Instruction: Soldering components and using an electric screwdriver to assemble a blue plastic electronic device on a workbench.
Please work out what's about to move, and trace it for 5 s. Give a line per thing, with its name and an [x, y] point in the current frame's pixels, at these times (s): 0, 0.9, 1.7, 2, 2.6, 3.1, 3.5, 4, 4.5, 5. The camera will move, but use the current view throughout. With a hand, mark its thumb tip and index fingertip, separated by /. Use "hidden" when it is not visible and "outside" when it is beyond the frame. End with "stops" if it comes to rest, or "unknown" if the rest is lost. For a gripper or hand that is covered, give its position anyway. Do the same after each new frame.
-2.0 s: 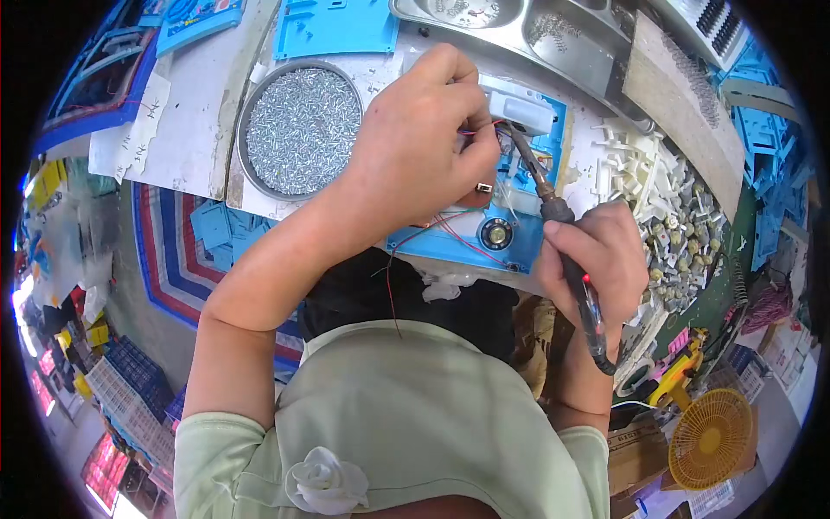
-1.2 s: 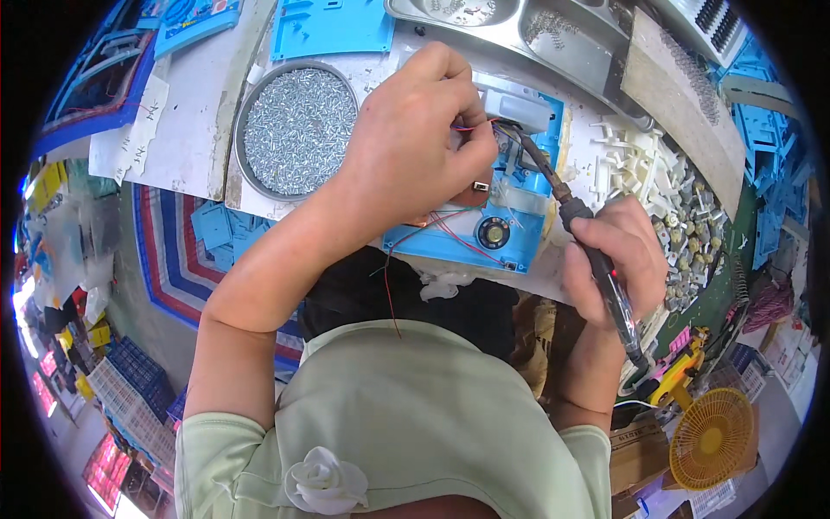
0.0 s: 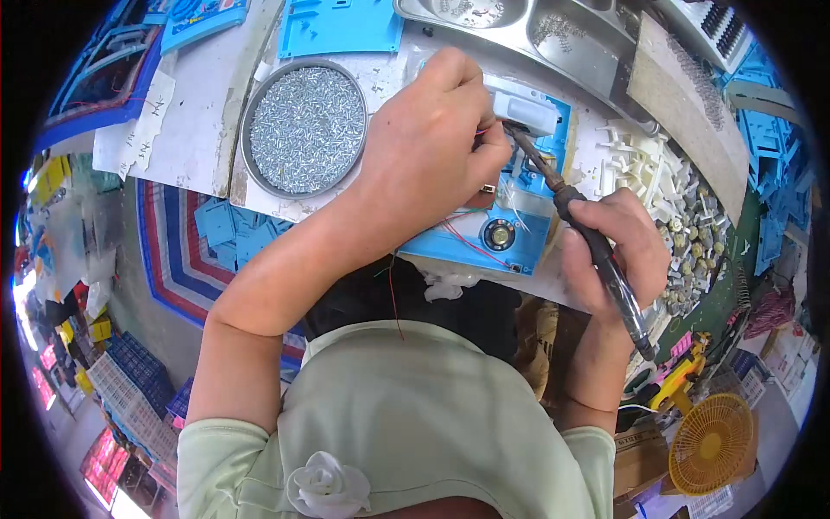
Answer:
black soldering iron: [587, 234] [603, 231] [612, 262] [614, 262] [617, 223] [573, 188] [628, 315] [596, 302] [595, 311] [610, 314]
left hand: [492, 129]/[475, 126] [492, 128]/[474, 123] [485, 127]/[470, 122] [489, 130]/[471, 125] [502, 191]/[506, 180] [500, 186]/[498, 176] [478, 213]/[493, 205] [481, 212]/[497, 203] [481, 214]/[497, 205] [476, 213]/[485, 208]
right hand: [561, 226]/[578, 202] [591, 234]/[604, 203] [594, 272]/[621, 238] [594, 272]/[624, 238] [566, 232]/[618, 188] [534, 193]/[571, 147] [620, 324]/[624, 291] [571, 300]/[583, 280] [559, 306]/[578, 290] [583, 319]/[603, 294]

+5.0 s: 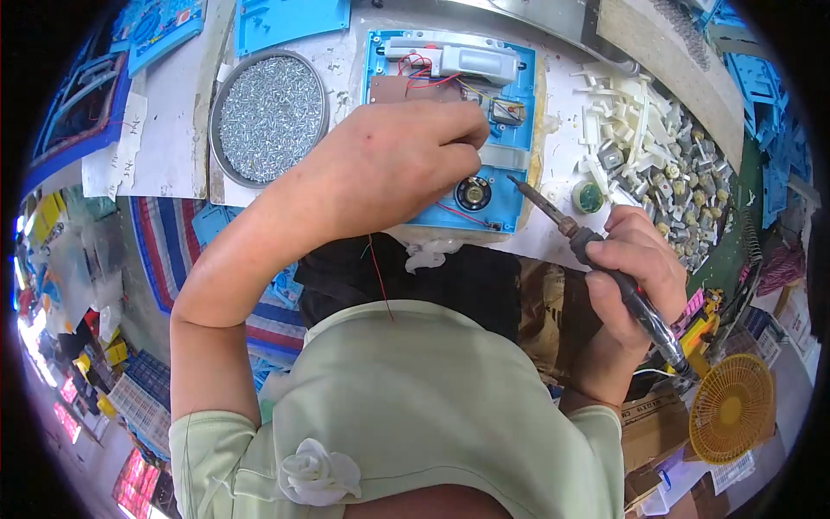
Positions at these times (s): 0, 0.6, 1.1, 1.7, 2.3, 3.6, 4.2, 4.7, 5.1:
black soldering iron: [607, 267] [590, 264] [587, 264] [586, 274] [618, 283] [634, 285] [752, 312] [753, 284] [753, 258]
left hand: [449, 175]/[456, 167] [452, 176]/[456, 168] [455, 180]/[462, 170] [451, 183]/[463, 170] [452, 183]/[464, 171] [449, 203]/[480, 191] [379, 180]/[380, 155] [415, 161]/[428, 138] [441, 133]/[458, 112]
right hand: [577, 276]/[596, 245] [552, 273]/[574, 240] [544, 268]/[565, 238] [544, 275]/[565, 240] [574, 296]/[605, 261] [601, 296]/[624, 262] [762, 317]/[757, 313] [590, 157]/[597, 148] [514, 112]/[545, 121]

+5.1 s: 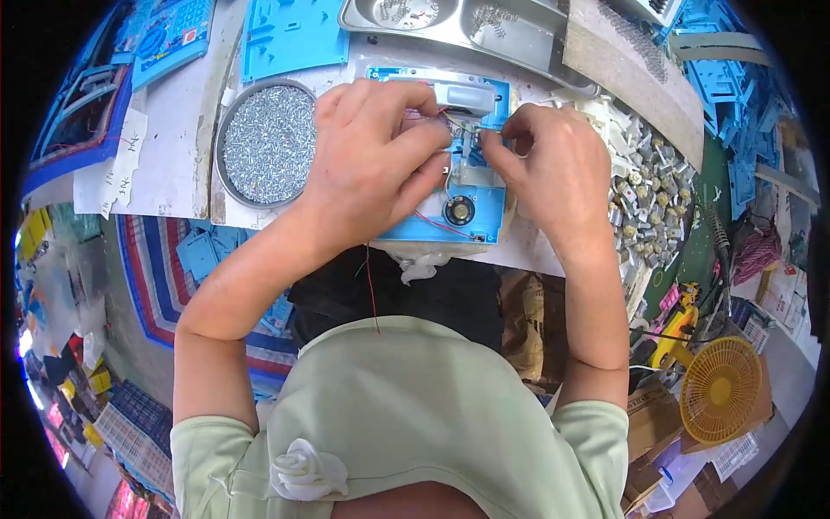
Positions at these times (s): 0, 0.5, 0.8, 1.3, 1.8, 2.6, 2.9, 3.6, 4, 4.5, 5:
blue plastic back cover: hidden hidden hidden hidden hidden hidden [638, 183] [448, 157] [440, 156] [427, 152] [427, 151]
left hand: [430, 159]/[445, 140] [447, 158]/[478, 137] [449, 160]/[480, 138] [449, 157]/[477, 128] [442, 166]/[469, 125] [452, 165]/[482, 130] [403, 50]/[439, 86] [419, 182]/[376, 83] [401, 191]/[368, 111] [375, 210]/[356, 151] [365, 215]/[347, 157]
right hand: [491, 138]/[517, 144] [500, 142]/[517, 143] [506, 140]/[518, 144] [491, 140]/[515, 140] [655, 80]/[652, 79] [786, 166]/[791, 172] [695, 171]/[711, 139] [502, 201]/[536, 142] [489, 198]/[498, 146] [492, 198]/[493, 157] [487, 194]/[497, 148]

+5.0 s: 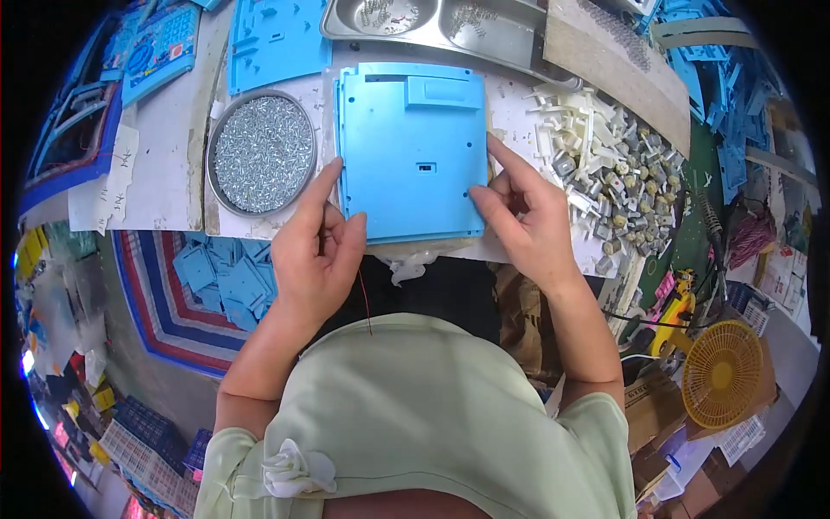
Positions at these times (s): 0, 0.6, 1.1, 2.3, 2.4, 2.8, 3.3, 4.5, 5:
small silver screw: hidden hidden hidden hidden hidden [496, 56] [429, 164] hidden hidden
left hand: [357, 219]/[336, 162] [344, 226]/[328, 177] [346, 230]/[342, 170] [252, 143]/[242, 147] [252, 142]/[242, 146] [282, 150]/[274, 156] [406, 167]/[411, 171] [322, 118]/[328, 109] [327, 144]/[318, 136]
right hand: [475, 192]/[483, 146] [463, 198]/[478, 145] [470, 189]/[485, 140] [295, 121]/[291, 117] [294, 117]/[292, 113] [495, 62]/[497, 58] [428, 169]/[428, 149] [476, 64]/[475, 54] [461, 61]/[454, 46]

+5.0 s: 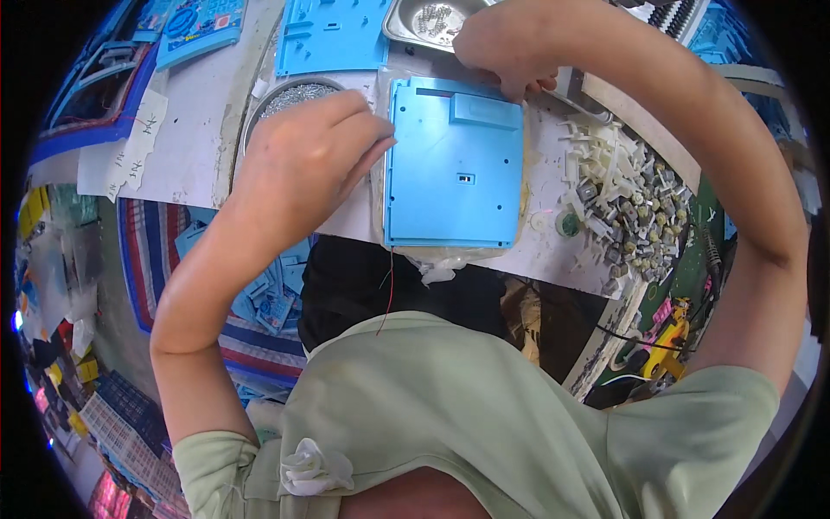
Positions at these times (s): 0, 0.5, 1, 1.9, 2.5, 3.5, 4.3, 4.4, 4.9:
gray electric screwdriver: hidden hidden hidden [702, 128] [698, 165] [674, 296] [687, 228] [688, 215] [664, 292]
left hand: [379, 142]/[372, 133] [373, 199]/[354, 208] [375, 210]/[359, 210] [497, 218]/[502, 205] [337, 147]/[332, 126] [461, 253]/[466, 232] [346, 164]/[334, 135] [321, 147]/[313, 129] [296, 108]/[287, 106]
right hand: [503, 81]/[497, 66] [503, 159]/[514, 155] [510, 177]/[512, 160] [673, 152]/[643, 23] [675, 173]/[682, 48] [636, 391]/[716, 275] [667, 265]/[683, 126] [669, 236]/[686, 114] [599, 290]/[635, 216]

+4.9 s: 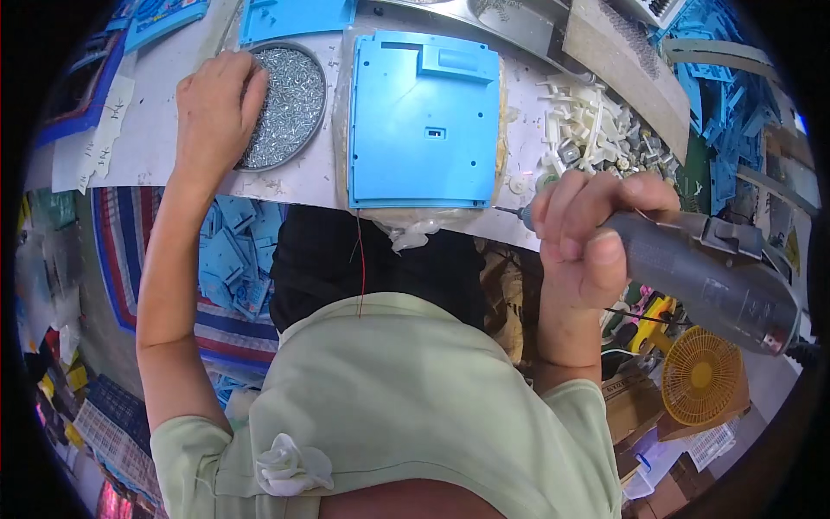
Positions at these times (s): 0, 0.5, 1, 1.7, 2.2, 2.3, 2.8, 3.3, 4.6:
gray electric screwdriver: [661, 259] [630, 289] [623, 256] [674, 45] outside [623, 5] outside outside [350, 0]
left hand: [262, 74]/[253, 73] [380, 147]/[360, 153] [386, 153]/[369, 162] [387, 159]/[365, 171] [391, 161]/[377, 165] [391, 155]/[386, 152] [371, 143]/[365, 131] [282, 107]/[273, 103] [345, 136]/[334, 121]
right hand: [595, 249]/[632, 168] [518, 253]/[567, 215] [483, 192]/[527, 168] [565, 5]/outside unknown

